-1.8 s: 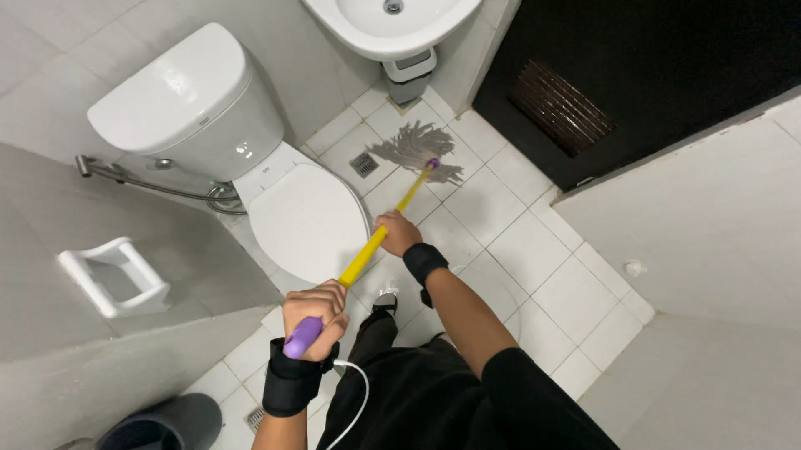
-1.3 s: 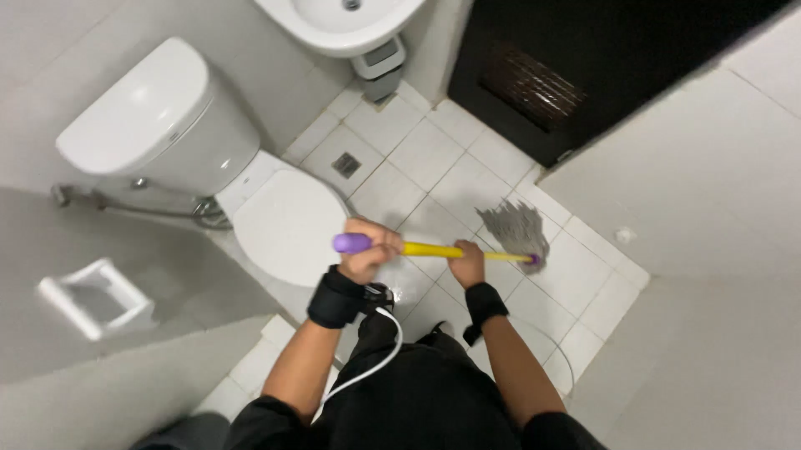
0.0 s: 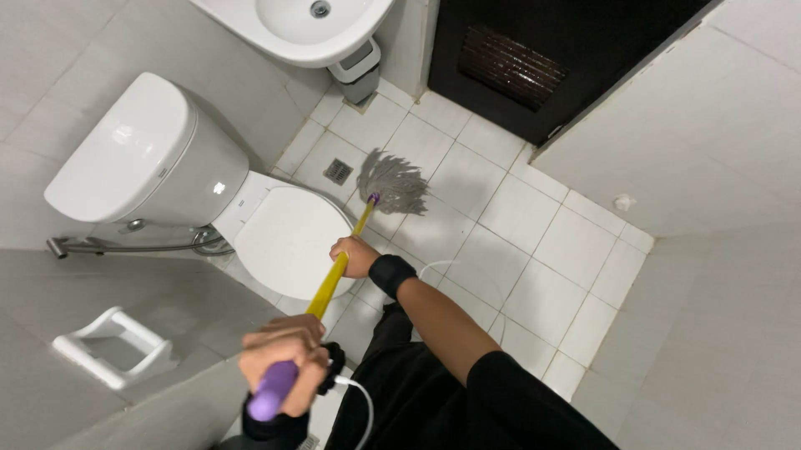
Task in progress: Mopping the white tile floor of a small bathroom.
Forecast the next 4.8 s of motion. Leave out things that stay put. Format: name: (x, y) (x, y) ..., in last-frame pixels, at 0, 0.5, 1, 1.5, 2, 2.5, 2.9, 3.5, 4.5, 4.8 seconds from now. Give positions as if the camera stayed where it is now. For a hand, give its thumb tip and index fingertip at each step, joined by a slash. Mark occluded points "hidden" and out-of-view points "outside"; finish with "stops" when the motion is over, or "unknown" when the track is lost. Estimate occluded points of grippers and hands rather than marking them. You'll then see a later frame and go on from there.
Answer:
string mop with yellow handle: (342, 261) (442, 232) (561, 290) (466, 256) (342, 241) (406, 213) (540, 253) (542, 263) (403, 192) (446, 201)
left hand: (318, 351)/(292, 373) (377, 225)/(358, 232) (562, 253)/(556, 256) (399, 260)/(387, 266) (305, 324)/(291, 340) (341, 236)/(324, 244) (540, 200)/(524, 200) (534, 220)/(526, 225) (382, 232)/(367, 246) (396, 185)/(382, 198)
right hand: (335, 272)/(346, 264) (419, 237)/(424, 233) (534, 284)/(543, 287) (460, 259)/(463, 261) (340, 246)/(351, 241) (395, 214)/(400, 213) (514, 249)/(519, 253) (524, 262)/(526, 269) (397, 203)/(405, 202) (436, 208)/(438, 206)

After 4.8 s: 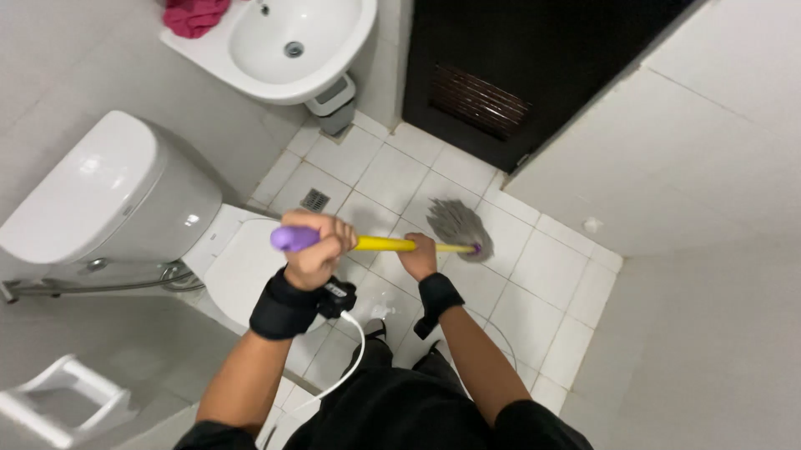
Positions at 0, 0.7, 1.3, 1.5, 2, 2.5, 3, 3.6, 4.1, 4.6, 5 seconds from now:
string mop with yellow handle: (403, 245) (518, 306) (331, 267) (301, 263) (342, 246) (486, 306) (499, 355) (381, 290) (284, 271) (395, 310) (482, 383)
left hand: (337, 240)/(323, 255) (524, 261)/(509, 257) (261, 317)/(245, 349) (277, 328)/(256, 348) (233, 249)/(214, 268) (465, 268)/(451, 272) (499, 319)/(482, 315) (287, 318)/(267, 324) (160, 315)/(138, 332) (316, 277)/(293, 285) (460, 347)/(447, 348)
right hand: (401, 247)/(403, 245) (506, 312)/(509, 320) (333, 268)/(337, 264) (299, 267)/(313, 265) (341, 251)/(348, 248) (470, 303)/(476, 304) (481, 346)/(483, 355) (382, 284)/(390, 289) (285, 268)/(292, 268) (379, 298)/(383, 296) (473, 370)/(472, 379)

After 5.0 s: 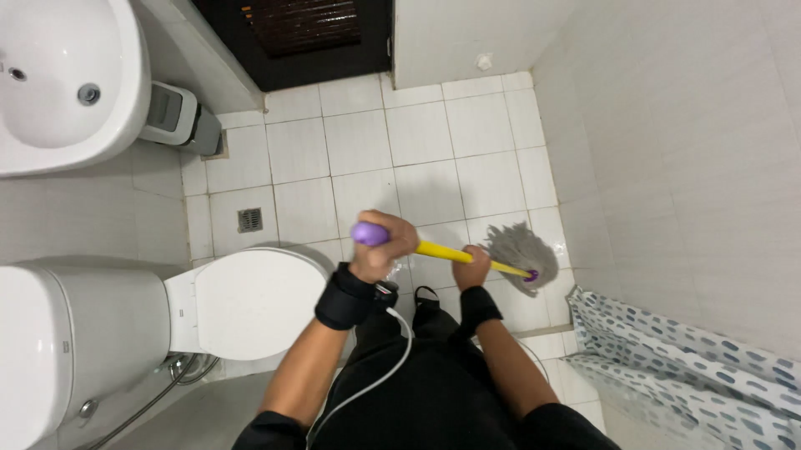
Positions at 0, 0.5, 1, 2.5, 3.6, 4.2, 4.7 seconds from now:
string mop with yellow handle: (459, 256) (369, 238) (189, 334) (410, 234) (246, 296) (404, 217) (411, 237)
left hand: (399, 246)/(389, 255) (276, 297)/(262, 310) outside (336, 284)/(320, 291) (203, 422)/(183, 448) (340, 237)/(323, 247) (338, 258)/(321, 269)
right hand: (458, 251)/(463, 258) (371, 231)/(383, 234) (210, 320)/(224, 313) (414, 227)/(417, 232) (276, 279)/(272, 276) (413, 215)/(419, 214) (420, 228)/(421, 231)

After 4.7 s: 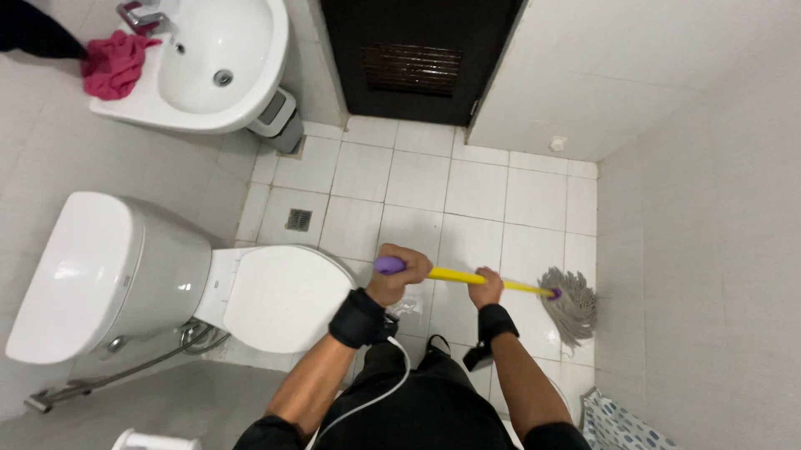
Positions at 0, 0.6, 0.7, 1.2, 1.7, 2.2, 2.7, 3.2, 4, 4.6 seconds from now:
string mop with yellow handle: (473, 279) (313, 285) (295, 293) (312, 290) (442, 267) (461, 275) (293, 285) (252, 291) (469, 286) (344, 258)
left hand: (421, 275)/(403, 280) (279, 392)/(264, 412) (273, 404)/(255, 429) (266, 392)/(245, 410) (384, 303)/(368, 306) (412, 290)/(396, 296) (186, 354)/(172, 376) (150, 338)/(147, 361) (409, 269)/(411, 273) (242, 309)/(237, 321)
right hand: (473, 275)/(473, 278) (321, 277)/(327, 274) (306, 284)/(310, 279) (324, 281)/(325, 278) (445, 260)/(446, 261) (464, 269)/(466, 272) (306, 272)/(311, 275) (265, 295)/(269, 288) (469, 287)/(470, 281) (355, 256)/(359, 255)

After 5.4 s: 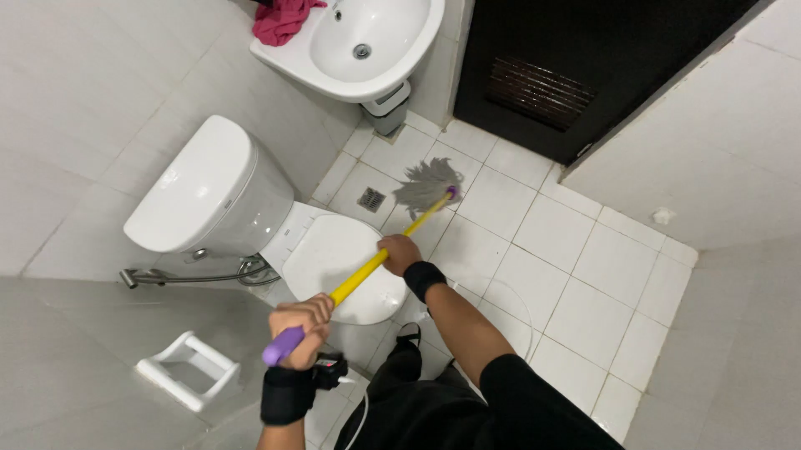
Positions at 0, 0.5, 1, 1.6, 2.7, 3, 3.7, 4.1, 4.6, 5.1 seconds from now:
string mop with yellow handle: (379, 257) (532, 283) (596, 336) (496, 272) (475, 283) (556, 276) (580, 311) (485, 272) (431, 276) (454, 304)
left hand: (327, 327)/(307, 334) (488, 303)/(473, 307) (580, 324)/(559, 319) (462, 308)/(444, 312) (456, 362)/(430, 368) (534, 299)/(507, 293) (557, 332)/(538, 329) (438, 286)/(424, 294) (405, 284)/(384, 303) (491, 339)/(489, 333)
right hand: (385, 258)/(383, 254) (519, 279)/(521, 278) (582, 329)/(585, 330) (491, 261)/(493, 258) (463, 274)/(463, 271) (534, 271)/(542, 264) (556, 297)/(567, 301) (481, 276)/(486, 267) (432, 277)/(432, 261) (461, 292)/(454, 281)

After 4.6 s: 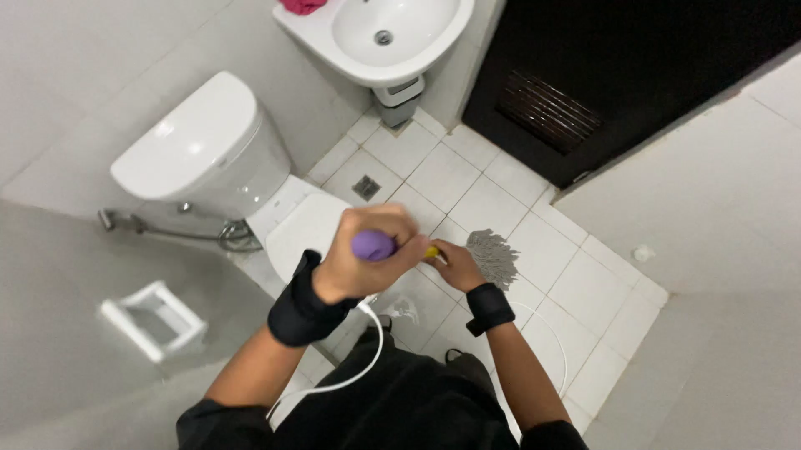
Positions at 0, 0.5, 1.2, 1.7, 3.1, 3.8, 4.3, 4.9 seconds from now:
string mop with yellow handle: (431, 251) (444, 286) outside outside (185, 255) (185, 249) (180, 246) (175, 250)
left hand: (420, 240)/(395, 256) (487, 316)/(484, 312) outside (279, 421)/(288, 422) (156, 221)/(165, 227) (156, 213)/(168, 221) (151, 211)/(163, 218) (148, 215)/(159, 221)
right hand: (423, 259)/(425, 243) (447, 280)/(441, 268) (363, 418)/(365, 411) (318, 386)/(290, 369) (249, 321)/(184, 275) (205, 279)/(175, 250) (196, 273)/(170, 248) (202, 259)/(178, 238)

